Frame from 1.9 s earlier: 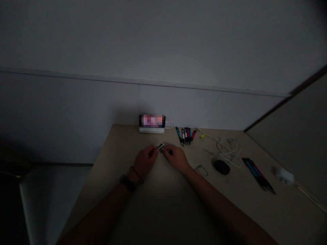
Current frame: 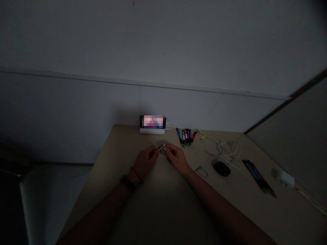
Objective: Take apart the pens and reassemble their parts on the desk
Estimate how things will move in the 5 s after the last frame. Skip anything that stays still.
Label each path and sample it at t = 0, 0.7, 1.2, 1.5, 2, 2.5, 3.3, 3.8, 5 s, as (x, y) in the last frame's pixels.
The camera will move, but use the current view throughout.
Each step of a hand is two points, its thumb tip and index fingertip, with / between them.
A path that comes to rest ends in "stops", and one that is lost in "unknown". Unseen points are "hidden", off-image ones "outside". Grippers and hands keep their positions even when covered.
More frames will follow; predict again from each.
red pen barrel: (156, 150) hidden hidden hidden (157, 150) (161, 150) (161, 151) (162, 150) (165, 155)
thin white pen refill: (162, 147) (165, 149) (172, 155) (169, 161) (163, 159) stops
left hand: (160, 151)/(158, 156) (161, 153)/(160, 157) (149, 143)/(153, 148) (148, 142)/(151, 147) (154, 143)/(155, 145) (162, 153)/(163, 150) (163, 155)/(166, 153) (162, 155)/(166, 153) (152, 152)/(153, 149)
right hand: (164, 147)/(162, 151) (164, 148)/(164, 152) (170, 142)/(169, 139) (165, 149)/(166, 151) (166, 146)/(165, 154) (169, 143)/(168, 147) (167, 145)/(167, 141) (170, 143)/(176, 141) (164, 146)/(167, 146)

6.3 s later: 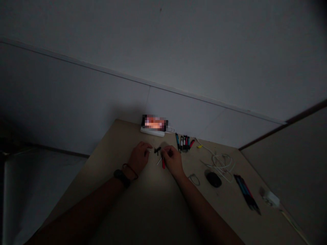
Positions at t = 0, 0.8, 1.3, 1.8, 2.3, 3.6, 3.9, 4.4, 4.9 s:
blue pen: (178, 142) (178, 142) (178, 139) (179, 141) (179, 141) (165, 142) (157, 150) (157, 153) (157, 153)
black pen grip section: (179, 148) (179, 148) hidden hidden hidden hidden hidden (162, 151) (162, 152)
left hand: (146, 153)/(152, 150) (150, 154)/(154, 153) (151, 153)/(154, 153) (152, 152)/(154, 152) (151, 151)/(153, 150) (153, 148)/(149, 138) (159, 156)/(160, 147) (157, 154)/(158, 152) (157, 155)/(157, 152)
right hand: (162, 150)/(163, 152) (164, 149)/(164, 151) (165, 151)/(169, 146) (165, 150)/(167, 144) (168, 149)/(168, 147) (169, 146)/(166, 147) (164, 148)/(160, 151) (169, 145)/(167, 157) (169, 144)/(168, 158)

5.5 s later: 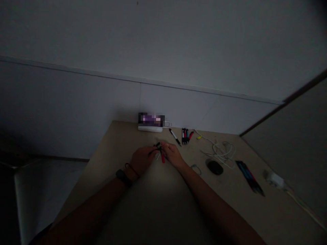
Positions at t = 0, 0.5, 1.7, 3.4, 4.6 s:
left hand: (157, 152)/(160, 151) (156, 151)/(155, 160) (158, 152)/(157, 153) stops
right hand: (162, 142)/(165, 154) (162, 143)/(165, 155) (162, 142)/(164, 153) (165, 140)/(166, 148) (167, 144)/(164, 140)

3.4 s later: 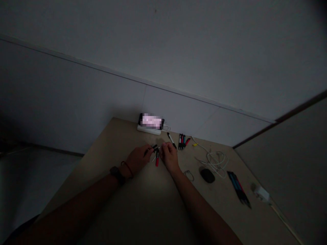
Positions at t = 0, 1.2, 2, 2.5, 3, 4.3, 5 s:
black pen grip section: (155, 147) (155, 147) (156, 149) (158, 150) stops
right hand: (163, 143)/(162, 151) (164, 147)/(162, 143) (159, 147)/(160, 155) (158, 147)/(161, 157) (162, 145)/(164, 156) unknown

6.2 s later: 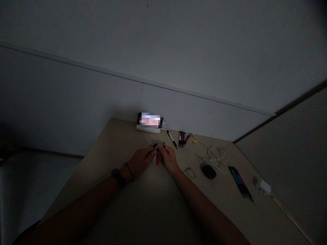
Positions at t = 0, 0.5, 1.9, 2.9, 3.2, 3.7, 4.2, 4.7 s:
black pen grip section: (158, 150) (159, 152) (157, 151) (158, 149) (158, 150) (158, 148) (161, 144) (166, 141)
left hand: (156, 152)/(154, 159) (158, 157)/(156, 152) (156, 151)/(154, 159) (156, 150)/(154, 159) (157, 153)/(154, 150) (156, 151)/(154, 157) (155, 151)/(153, 156) (154, 150)/(151, 155)
right hand: (159, 145)/(161, 156) (158, 146)/(160, 156) (157, 147)/(158, 155) (157, 147)/(157, 154) (156, 145)/(159, 155) (158, 146)/(158, 153) (161, 143)/(160, 148) (167, 140)/(164, 145)

